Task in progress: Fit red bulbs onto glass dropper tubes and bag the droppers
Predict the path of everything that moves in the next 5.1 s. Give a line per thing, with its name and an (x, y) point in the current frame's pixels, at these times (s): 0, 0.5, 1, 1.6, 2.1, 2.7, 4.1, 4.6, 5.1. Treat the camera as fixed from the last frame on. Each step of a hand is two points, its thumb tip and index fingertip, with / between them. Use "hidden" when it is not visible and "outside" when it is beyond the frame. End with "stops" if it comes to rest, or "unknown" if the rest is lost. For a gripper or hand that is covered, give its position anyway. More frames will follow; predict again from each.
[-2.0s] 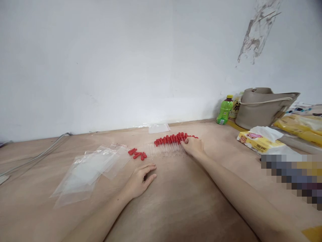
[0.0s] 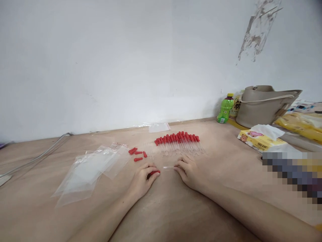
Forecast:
red rubber bulb: (155, 172) (155, 170) (155, 172) (155, 170) (156, 172) (155, 171) (161, 158) (178, 140) (173, 138)
red rubber bulb: (138, 159) (138, 159) (138, 159) (138, 159) (138, 159) (138, 159) (148, 168) (146, 166) (143, 167)
clear glass dropper tube: (170, 167) (166, 169) (165, 171) (164, 170) (164, 170) (166, 168) (171, 163) (181, 147) hidden
left hand: (158, 172)/(161, 173) (157, 171)/(158, 172) (158, 173)/(159, 176) (157, 170)/(157, 173) (158, 172)/(158, 174) (159, 174)/(160, 172) (152, 170)/(154, 162) (149, 166)/(148, 163) (148, 165)/(144, 169)
right hand: (177, 167)/(176, 169) (173, 169)/(171, 171) (170, 170)/(165, 170) (169, 170)/(170, 176) (169, 170)/(168, 174) (172, 167)/(169, 169) (174, 164)/(174, 168) (179, 146)/(181, 151) (171, 142)/(175, 147)

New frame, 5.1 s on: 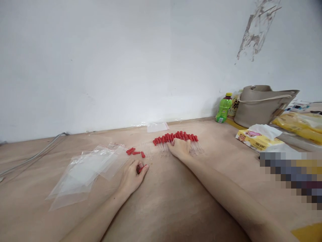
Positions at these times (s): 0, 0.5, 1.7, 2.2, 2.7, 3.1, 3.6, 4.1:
red rubber bulb: (141, 168) (142, 166) (154, 171) (157, 178) (155, 178) (154, 175) (173, 135) hidden
clear glass dropper tube: hidden (150, 151) (165, 170) (167, 174) (166, 176) (163, 174) (177, 143) hidden
left hand: (146, 166)/(142, 170) (145, 166)/(142, 168) (157, 172)/(159, 173) (159, 178)/(161, 181) (160, 180)/(162, 179) (158, 178)/(160, 175) (154, 173)/(157, 169) (153, 173)/(158, 170)
right hand: (170, 142)/(173, 147) (150, 150)/(154, 152) (173, 172)/(169, 171) (172, 173)/(168, 175) (170, 174)/(169, 178) (167, 174)/(169, 179) (177, 140)/(179, 145) (165, 147)/(166, 150)

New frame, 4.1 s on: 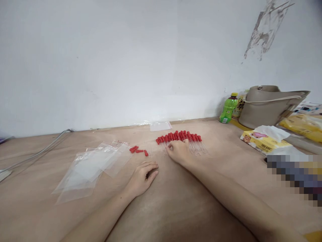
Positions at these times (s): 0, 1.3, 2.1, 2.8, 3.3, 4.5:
red rubber bulb: (146, 153) (155, 169) (158, 169) (159, 174) (159, 173) (157, 170)
clear glass dropper tube: hidden (172, 167) (168, 168) (169, 173) (170, 171) (166, 172)
left hand: (157, 171)/(161, 169) (153, 171)/(158, 168) (160, 171)/(162, 169) (162, 177)/(164, 173) (161, 175)/(164, 173) (157, 172)/(160, 166)
right hand: (168, 146)/(169, 149) (174, 170)/(172, 168) (173, 171)/(169, 170) (174, 173)/(169, 173) (175, 171)/(174, 173) (172, 173)/(171, 178)

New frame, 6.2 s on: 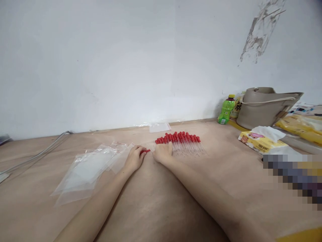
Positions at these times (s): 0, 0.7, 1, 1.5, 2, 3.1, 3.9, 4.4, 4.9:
red rubber bulb: (145, 151) (154, 170) (155, 169) (155, 172) (155, 174) (156, 178) (170, 138) hidden hidden
clear glass dropper tube: (153, 151) (172, 159) (167, 166) (165, 171) (165, 172) (165, 176) (173, 146) hidden hidden
clear plastic zip bag: (121, 159) (127, 158) stops
left hand: (145, 152)/(147, 151) (153, 171)/(156, 167) (156, 169)/(159, 168) (157, 173)/(159, 173) (158, 177)/(159, 173) (159, 180)/(161, 179) (152, 171)/(154, 169) (152, 171)/(154, 168) (144, 152)/(145, 151)
right hand: (154, 151)/(157, 153) (179, 162)/(173, 160) (174, 169)/(171, 169) (171, 172)/(165, 172) (172, 172)/(167, 171) (169, 174)/(171, 180) (172, 145)/(175, 151) (164, 144)/(169, 150) (155, 149)/(157, 151)

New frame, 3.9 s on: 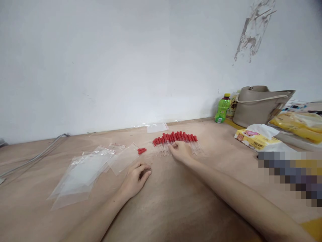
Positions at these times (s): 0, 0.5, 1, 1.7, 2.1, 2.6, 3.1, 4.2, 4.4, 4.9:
red rubber bulb: (142, 152) (142, 152) (142, 151) (147, 155) (152, 171) (151, 169) (152, 174) (153, 178) stops
clear glass dropper tube: hidden hidden (152, 150) (170, 166) (170, 170) (163, 168) (163, 173) (163, 175) stops
left hand: (150, 171)/(152, 169) (150, 172)/(152, 169) (142, 152)/(143, 151) (145, 158)/(147, 154) (153, 172)/(157, 169) (152, 171)/(155, 171) (154, 174)/(156, 175) (156, 180)/(158, 178) stops
right hand: (169, 145)/(172, 150) (162, 144)/(166, 150) (153, 149)/(155, 152) (172, 172)/(172, 167) (170, 170)/(171, 173) (172, 168)/(171, 171) (169, 171)/(167, 173) (170, 173)/(169, 178) (168, 175)/(168, 180) (165, 175)/(169, 182)

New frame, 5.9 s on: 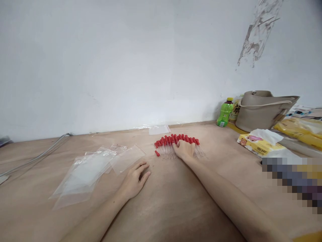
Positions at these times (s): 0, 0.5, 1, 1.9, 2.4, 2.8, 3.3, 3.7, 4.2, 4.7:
red rubber bulb: (157, 153) (158, 154) (166, 165) (174, 165) (171, 171) (171, 173) (171, 176) (173, 170) (172, 174) (162, 159)
clear glass dropper tube: hidden (152, 149) (152, 150) (156, 161) (161, 171) (162, 173) (163, 175) (162, 172) (161, 175) (152, 164)
left hand: (149, 172)/(151, 167) (151, 150)/(155, 146) (153, 149)/(154, 148) (150, 162)/(152, 164) (155, 174)/(160, 171) (155, 177)/(162, 172) (155, 179)/(164, 173) (155, 175)/(159, 173) (156, 179)/(160, 177) (148, 167)/(151, 167)
right hand: (175, 143)/(178, 148) (157, 154)/(160, 156) (169, 168)/(169, 168) (174, 166)/(170, 166) (172, 171)/(165, 169) (170, 174)/(166, 175) (170, 176)/(167, 177) (171, 173)/(169, 172) (169, 176)/(168, 177) (172, 173)/(170, 160)

